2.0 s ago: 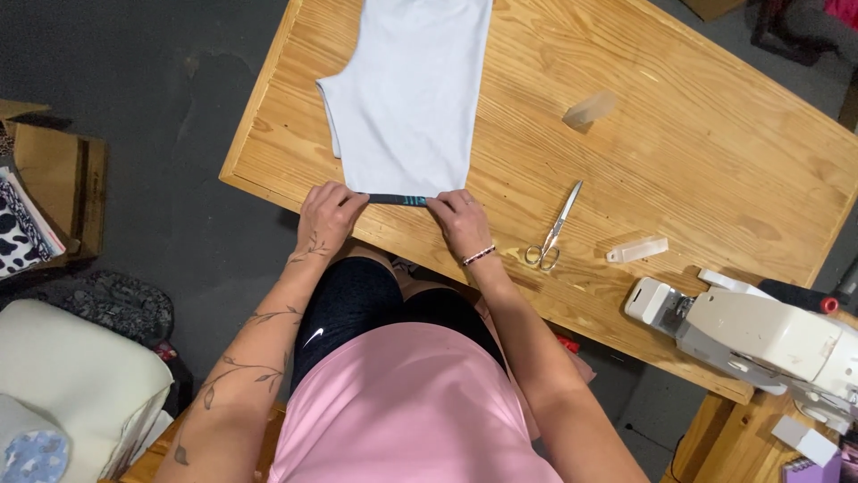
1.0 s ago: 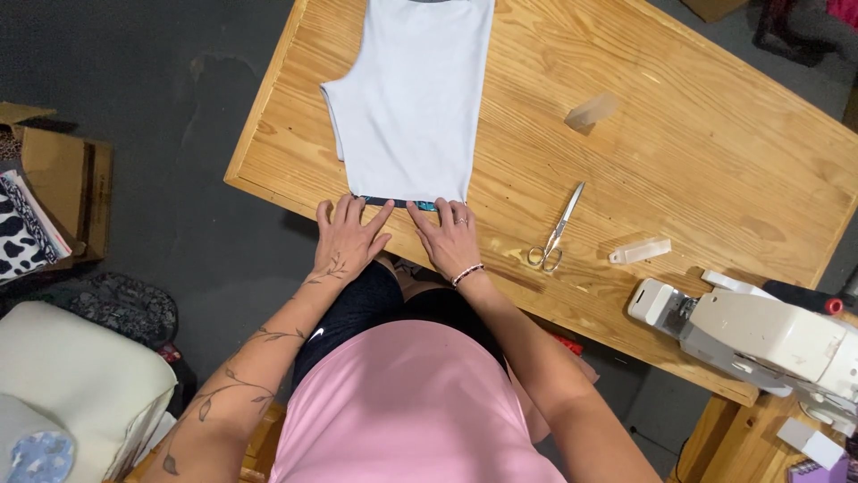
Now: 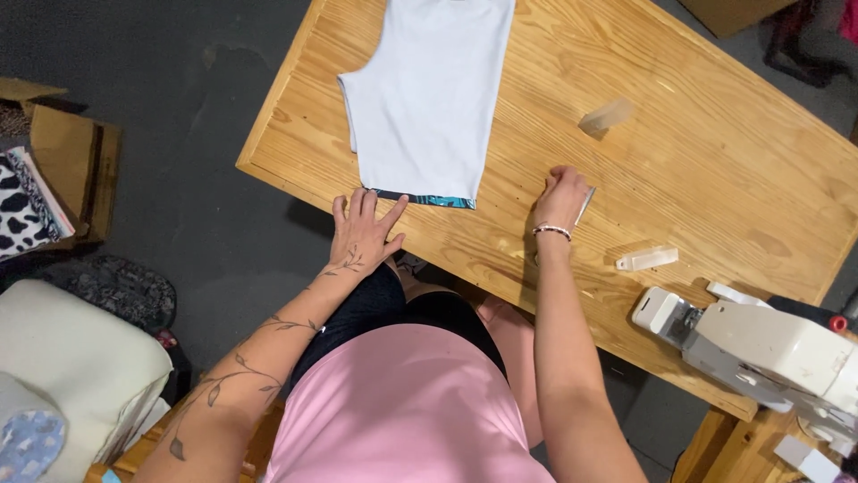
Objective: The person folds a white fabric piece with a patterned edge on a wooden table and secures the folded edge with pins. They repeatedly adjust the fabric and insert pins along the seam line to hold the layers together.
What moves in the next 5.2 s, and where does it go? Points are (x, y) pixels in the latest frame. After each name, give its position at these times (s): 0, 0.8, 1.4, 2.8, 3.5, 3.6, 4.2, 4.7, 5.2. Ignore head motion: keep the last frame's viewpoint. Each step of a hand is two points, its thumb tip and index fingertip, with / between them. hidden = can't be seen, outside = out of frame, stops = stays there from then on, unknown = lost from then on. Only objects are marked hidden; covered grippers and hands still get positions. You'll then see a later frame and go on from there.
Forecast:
small sewing pin: (550, 174) (471, 178) (419, 195) (418, 198) (412, 196) (411, 196) (412, 195) hidden hidden
left hand: (402, 235)/(405, 199) (402, 235)/(406, 198) (400, 236)/(402, 199) (401, 193)/(392, 202) (396, 191)/(390, 200) (394, 191)/(390, 200) (406, 193)/(397, 203) (371, 186)/(370, 200) (394, 188)/(395, 198)
right hand: (552, 180)/(554, 174) (471, 180)/(468, 175) (419, 195)/(418, 191) (421, 204)/(422, 200) (413, 200)/(413, 195) (414, 200)/(414, 195) (414, 197)/(427, 181) (469, 194)/(474, 190) (452, 207)/(464, 193)

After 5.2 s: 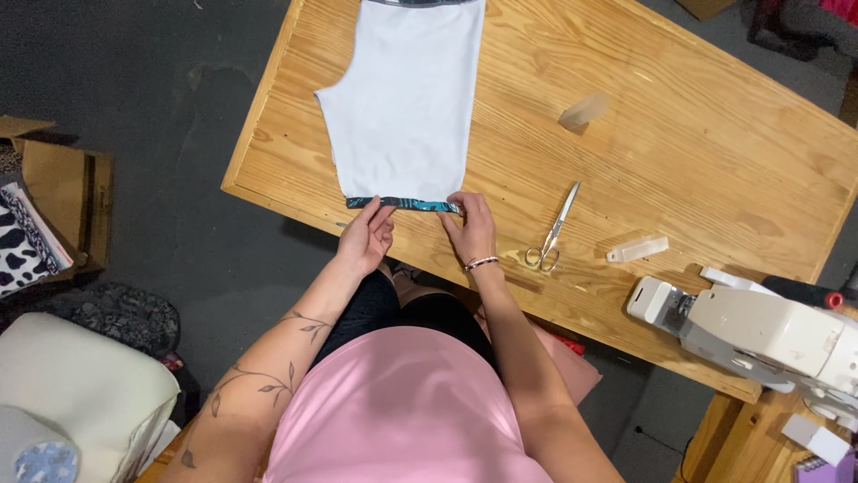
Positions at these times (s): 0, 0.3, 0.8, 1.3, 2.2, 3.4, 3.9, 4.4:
white shorts with teal and black patterned trim: (405, 101) (404, 99) (409, 89) (413, 76) (411, 84) (364, 48) (335, 76) (326, 92)
left hand: (379, 199)/(382, 209) (375, 191)/(376, 197) (368, 165)/(367, 163) (367, 130)/(370, 130) (333, 97)/(331, 92) (372, 16)/outside (326, 13)/(332, 15) (332, 42)/(341, 22)
right hand: (438, 213)/(449, 199) (456, 204)/(457, 201) (465, 158)/(458, 153) (461, 139)/(467, 152) (469, 72)/(477, 66) (405, 18)/outside (379, 30)/(393, 31) (379, 50)/(396, 48)

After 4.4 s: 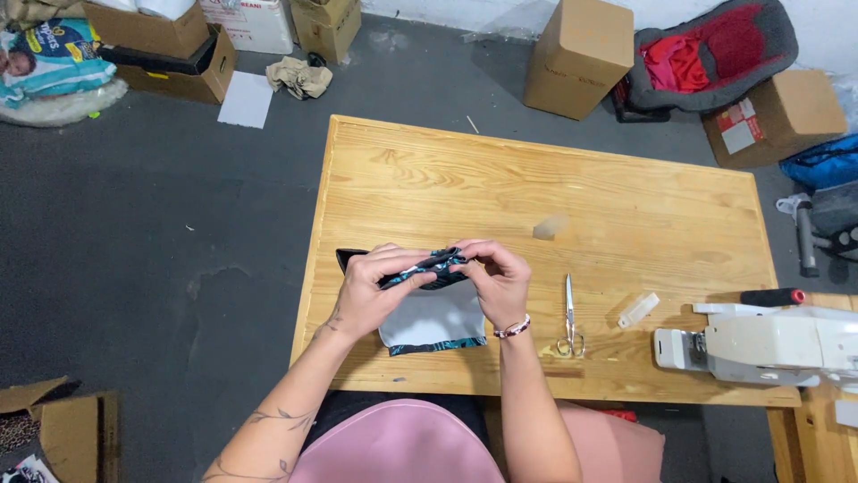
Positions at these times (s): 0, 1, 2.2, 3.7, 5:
white shorts with teal and black patterned trim: (429, 301) (436, 284) (412, 245) (407, 236) (410, 232)
left hand: (433, 273)/(438, 262) (392, 299)/(383, 258) (352, 247)/(346, 247) (350, 278)/(344, 276) (349, 262)/(346, 260)
right hand: (448, 261)/(459, 257) (492, 230)/(496, 226) (498, 187)/(505, 174) (440, 303)/(455, 288) (355, 290)/(362, 278)

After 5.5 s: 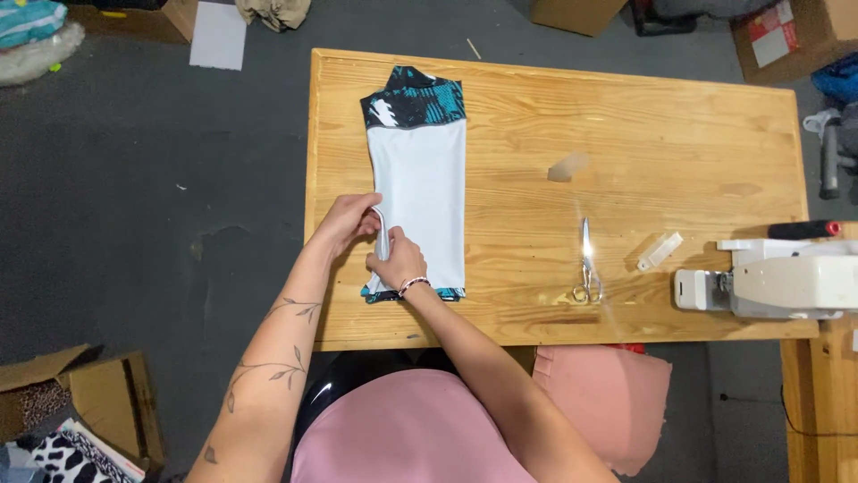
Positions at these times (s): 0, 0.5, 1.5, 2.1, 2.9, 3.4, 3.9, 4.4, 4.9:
white shorts with teal and black patterned trim: (418, 185) (377, 181) (447, 202) (444, 207) (445, 216) (444, 215) (446, 206) (438, 205) (437, 208)
left hand: (383, 197)/(383, 206) (326, 170)/(344, 159) (430, 229)/(428, 203) (410, 258)/(401, 243) (386, 151)/(380, 147) (389, 153)/(378, 145) (388, 150)/(371, 140) (371, 156)/(362, 147) (368, 157)/(360, 149)
right hand: (366, 260)/(384, 244) (385, 253)/(381, 256) (499, 284)/(507, 277) (502, 296)/(512, 294) (503, 301)/(515, 296) (504, 299)/(515, 296) (426, 341)/(425, 320) (434, 309)/(438, 310) (432, 340)/(431, 324)

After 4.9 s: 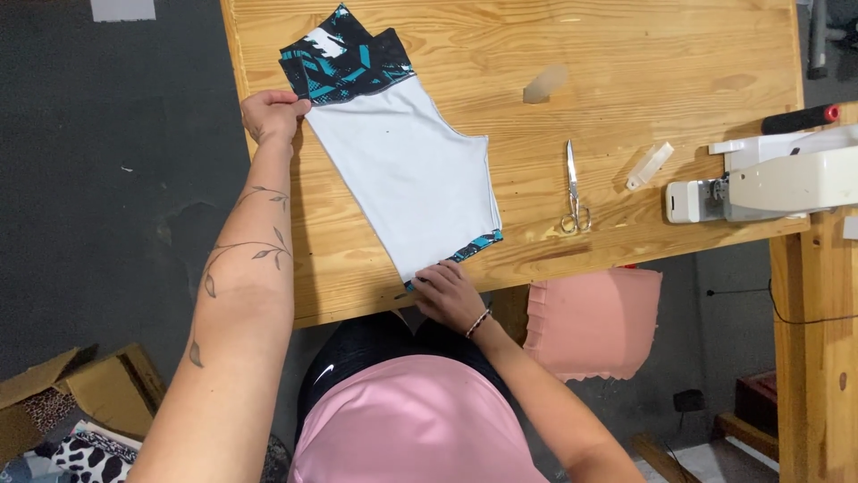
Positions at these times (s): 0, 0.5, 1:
white shorts with teal and black patterned trim: (397, 156) (387, 190) (405, 172)
left hand: (308, 107)/(297, 99) (287, 163)/(279, 154) (283, 173)/(275, 149)
right hand: (414, 299)/(411, 283) (437, 301)/(434, 298) (531, 197)/(543, 190)

